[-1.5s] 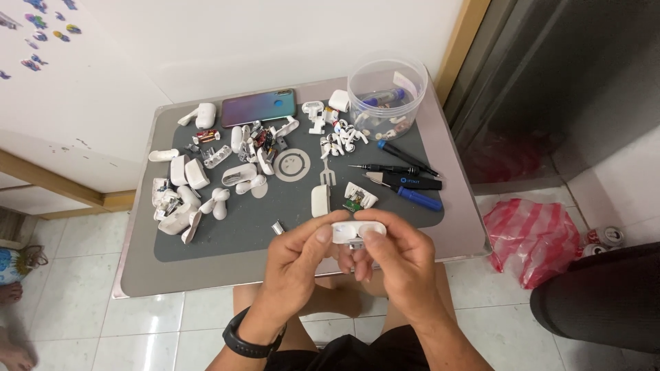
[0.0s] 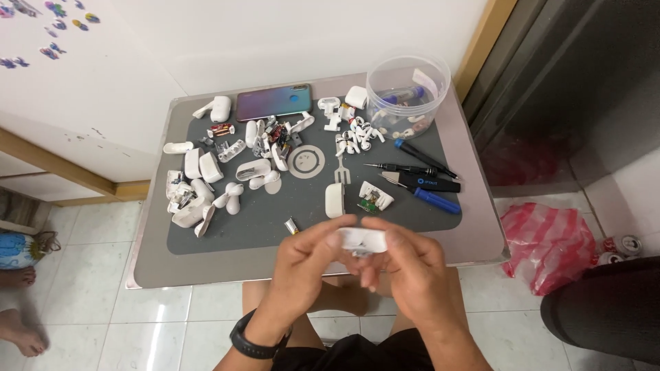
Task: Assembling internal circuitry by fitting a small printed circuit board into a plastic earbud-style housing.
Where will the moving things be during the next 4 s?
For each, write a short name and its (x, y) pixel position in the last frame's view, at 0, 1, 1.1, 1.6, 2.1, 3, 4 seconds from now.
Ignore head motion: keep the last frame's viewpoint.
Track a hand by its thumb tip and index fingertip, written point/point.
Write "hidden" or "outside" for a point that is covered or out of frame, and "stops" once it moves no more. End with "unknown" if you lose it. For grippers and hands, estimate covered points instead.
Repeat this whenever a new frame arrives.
white oval earbud case insert: (361, 241) (265, 245) (263, 241) (261, 237) stops
white plastic inner housing: (376, 195) (376, 195) (376, 195) (364, 206) (367, 209) (372, 215) (364, 221)
small green circuit board: (368, 205) (368, 205) (368, 205) (349, 207) (354, 207) (355, 212) (363, 231)
left hand: (336, 240)/(354, 223) (254, 234)/(251, 227) (254, 229)/(253, 220) (257, 224)/(256, 216) (263, 226)/(254, 215) (351, 233)/(334, 205) (314, 265)/(314, 239)
right hand: (390, 241)/(363, 225) (361, 263)/(358, 242) (391, 233)/(391, 210) (368, 229)/(367, 210) (370, 228)/(357, 192) (366, 234)/(376, 199) (378, 236)/(357, 207)

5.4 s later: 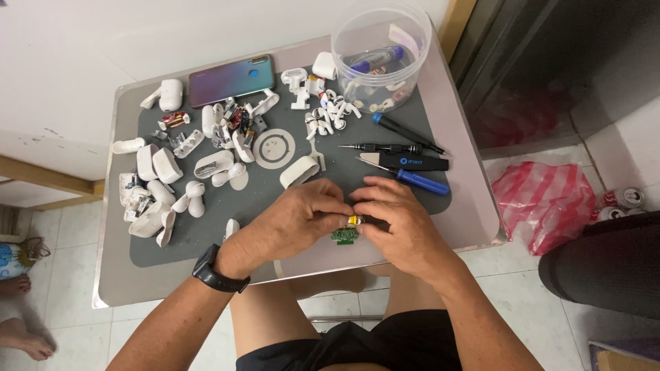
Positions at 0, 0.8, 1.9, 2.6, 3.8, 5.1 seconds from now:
small silver and yellow battery: (351, 221) (353, 220) (353, 221) (354, 202) hidden (350, 223)
left hand: (342, 223)/(358, 216) (344, 223)/(356, 214) (344, 224)/(356, 209) (349, 208)/(353, 187) (349, 224)/(356, 219) (343, 228)/(355, 222)
right hand: (358, 226)/(353, 213) (359, 225)/(352, 214) (359, 224)/(353, 214) (351, 222)/(351, 200) (359, 227)/(354, 217) (358, 228)/(353, 218)

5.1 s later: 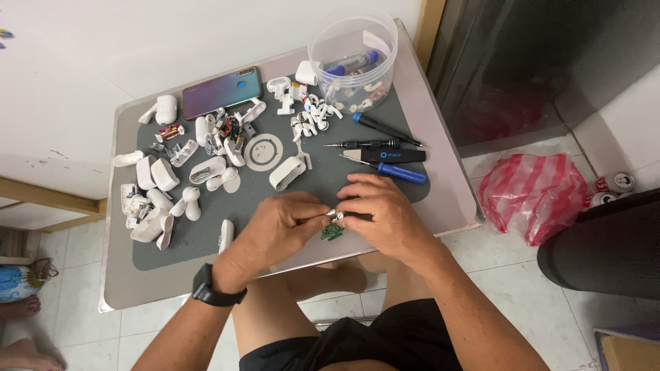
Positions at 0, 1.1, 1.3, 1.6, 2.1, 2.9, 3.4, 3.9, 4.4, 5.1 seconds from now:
white plastic inner housing: (336, 215) (325, 217) (325, 219) (327, 216) (324, 221) (329, 222) (331, 219) (329, 218) (321, 218) (312, 216)
small green circuit board: (331, 232) (330, 231) (330, 231) (332, 227) (322, 220) (324, 220) (329, 215) (329, 214) (322, 213) (310, 216)
left hand: (326, 219)/(337, 213) (321, 250)/(316, 231) (328, 244)/(328, 238) (324, 240)/(328, 234) (310, 219)/(318, 231) (317, 226)/(326, 207) (319, 228)/(334, 204) (311, 230)/(328, 202) (301, 227)/(297, 208) (301, 231)/(311, 207)
right hand: (342, 220)/(337, 211) (343, 224)/(336, 209) (348, 220)/(332, 209) (348, 227)/(327, 204) (336, 225)/(325, 213) (341, 228)/(330, 207) (344, 220)/(335, 208) (342, 219)/(334, 209) (335, 223)/(334, 215) (330, 216)/(320, 198)

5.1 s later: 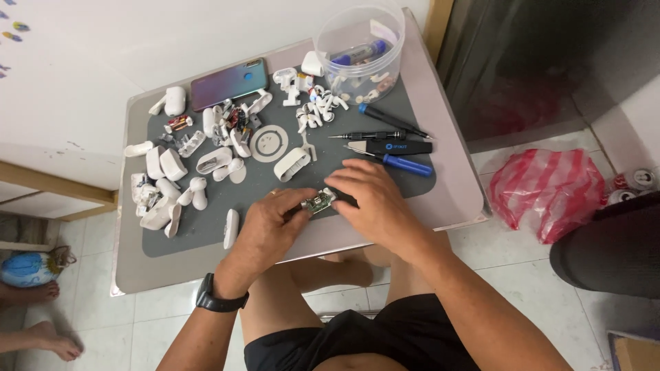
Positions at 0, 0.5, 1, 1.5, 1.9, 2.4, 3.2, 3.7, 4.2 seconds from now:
right hand: (336, 202)/(327, 184) (332, 206)/(327, 198) stops

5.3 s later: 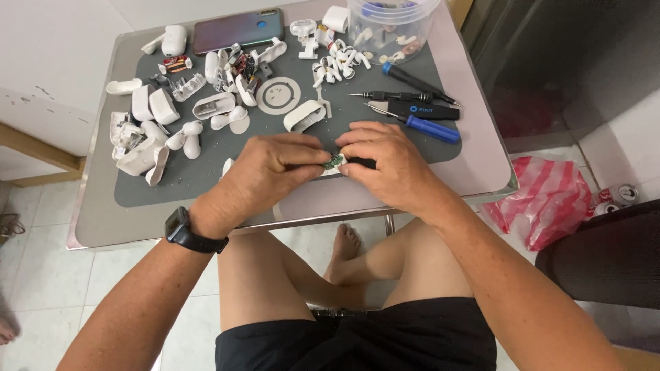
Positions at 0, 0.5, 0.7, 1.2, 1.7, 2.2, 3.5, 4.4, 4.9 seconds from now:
white plastic inner housing: (333, 166) (328, 163) (332, 167) (330, 166) (324, 171) (329, 172) (322, 171) stops
small green circuit board: (333, 161) (329, 157) (331, 163) (329, 162) (324, 170) (327, 180) (323, 179) (318, 161) (322, 163)
left hand: (317, 172)/(332, 155) (315, 171)/(328, 146) (319, 170)/(331, 151) (318, 174)/(331, 153) (319, 184)/(324, 155) (317, 182)/(327, 166) (315, 189)/(317, 158) (300, 168)/(312, 148) (316, 184)/(320, 147)
right hand: (341, 170)/(341, 163) (343, 166)/(331, 148) (345, 172)/(337, 158) (344, 173)/(331, 157) (343, 175)/(334, 164) (341, 188)/(329, 155) (337, 181)/(323, 155) (334, 173)/(328, 145) (336, 173)/(330, 146)

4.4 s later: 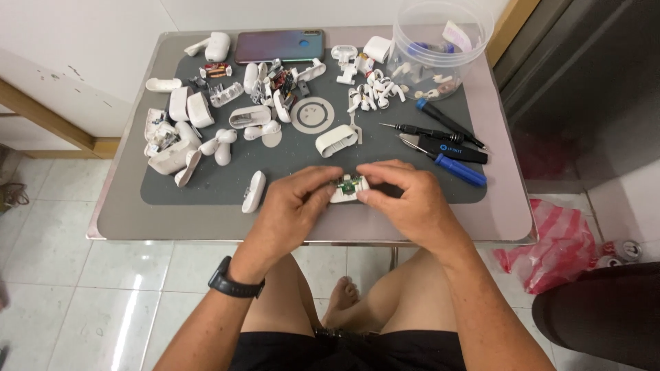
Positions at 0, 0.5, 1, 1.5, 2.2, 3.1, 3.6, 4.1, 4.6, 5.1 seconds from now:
left hand: (330, 191)/(344, 173) (343, 208)/(352, 173) (344, 197)/(350, 177) (337, 181)/(346, 172) (342, 186)/(348, 183) stops
right hand: (361, 199)/(358, 171) (363, 199)/(361, 172) (364, 195)/(357, 174) (364, 195)/(358, 167) (364, 196)/(361, 165) (368, 195)/(362, 165) (370, 193)/(365, 161) (369, 193)/(366, 159) (371, 192)/(364, 164) (371, 191)/(363, 166)

